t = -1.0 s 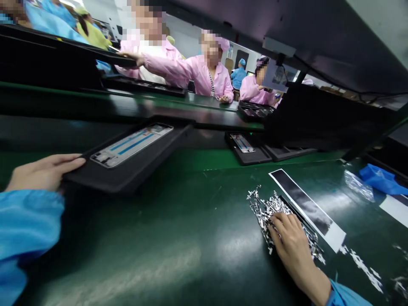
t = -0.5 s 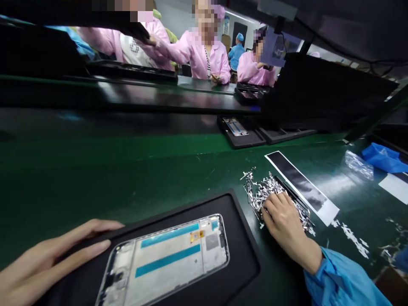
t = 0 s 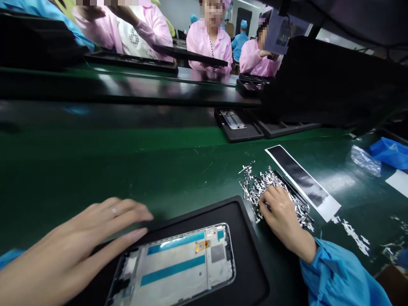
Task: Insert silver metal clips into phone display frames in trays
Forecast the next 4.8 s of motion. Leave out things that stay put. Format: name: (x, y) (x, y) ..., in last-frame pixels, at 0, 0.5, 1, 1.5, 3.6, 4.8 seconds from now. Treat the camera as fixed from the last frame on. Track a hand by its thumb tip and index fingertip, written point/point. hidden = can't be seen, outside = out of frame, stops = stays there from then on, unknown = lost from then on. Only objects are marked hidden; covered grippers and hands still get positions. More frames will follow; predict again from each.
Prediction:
small silver metal clip: hidden hidden (272, 199) (272, 202) (278, 192) (280, 187)
right hand: (264, 199)/(263, 207) (262, 200)/(263, 208) (275, 199)/(277, 205) (276, 196)/(277, 203) (282, 190)/(279, 187) (285, 190)/(281, 190)

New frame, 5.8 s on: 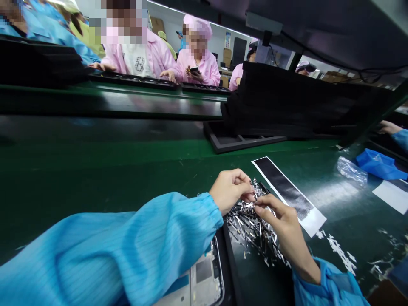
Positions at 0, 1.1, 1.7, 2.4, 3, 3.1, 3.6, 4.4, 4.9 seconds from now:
small silver metal clip: (254, 201) (256, 210) (249, 225) (208, 242) (197, 272) (194, 267) (191, 240) (195, 240) (196, 240)
left hand: (254, 190)/(252, 187) (253, 207)/(254, 215) (248, 228)/(248, 236) (201, 254)/(195, 240) (195, 267)/(196, 281) (190, 265)/(193, 277) (184, 237)/(181, 255) (187, 232)/(182, 251) (185, 234)/(184, 252)
right hand: (257, 207)/(255, 205) (262, 211)/(260, 217) (308, 231)/(305, 234) (347, 251)/(349, 255) (199, 277)/(198, 296) (199, 270)/(197, 289) (220, 253)/(209, 248) (211, 269)/(197, 266) (209, 274)/(197, 271)

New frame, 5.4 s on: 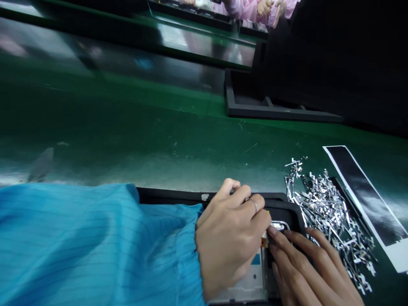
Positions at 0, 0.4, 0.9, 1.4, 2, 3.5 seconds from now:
left hand: (264, 220)/(257, 235) (260, 223)/(258, 237) (261, 226)/(258, 237) (268, 226)/(266, 232) (258, 223)/(254, 238) (256, 219)/(252, 230)
right hand: (283, 267)/(267, 255) (284, 270)/(265, 254) (283, 265)/(265, 250) (288, 262)/(267, 249) (290, 260)/(274, 250) (283, 258)/(263, 246)

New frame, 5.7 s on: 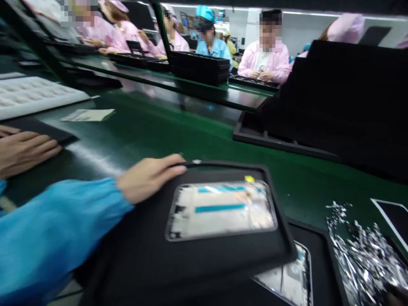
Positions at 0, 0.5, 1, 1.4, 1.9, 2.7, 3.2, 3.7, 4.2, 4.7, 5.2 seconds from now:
small silver metal clip: hidden hidden outside outside (403, 299) outside (336, 239) (312, 248) (295, 244) (291, 243) (290, 241)

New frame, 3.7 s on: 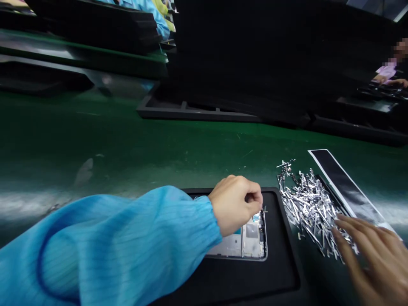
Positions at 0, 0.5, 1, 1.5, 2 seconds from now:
small silver metal clip: (263, 210) (252, 211) stops
left hand: (256, 204)/(259, 213) (248, 201)/(244, 213) (246, 197)/(240, 211) stops
right hand: (328, 245)/(324, 228) (270, 241)/(256, 227) (264, 242)/(250, 235) (260, 239)/(249, 234) (260, 241)/(249, 238)

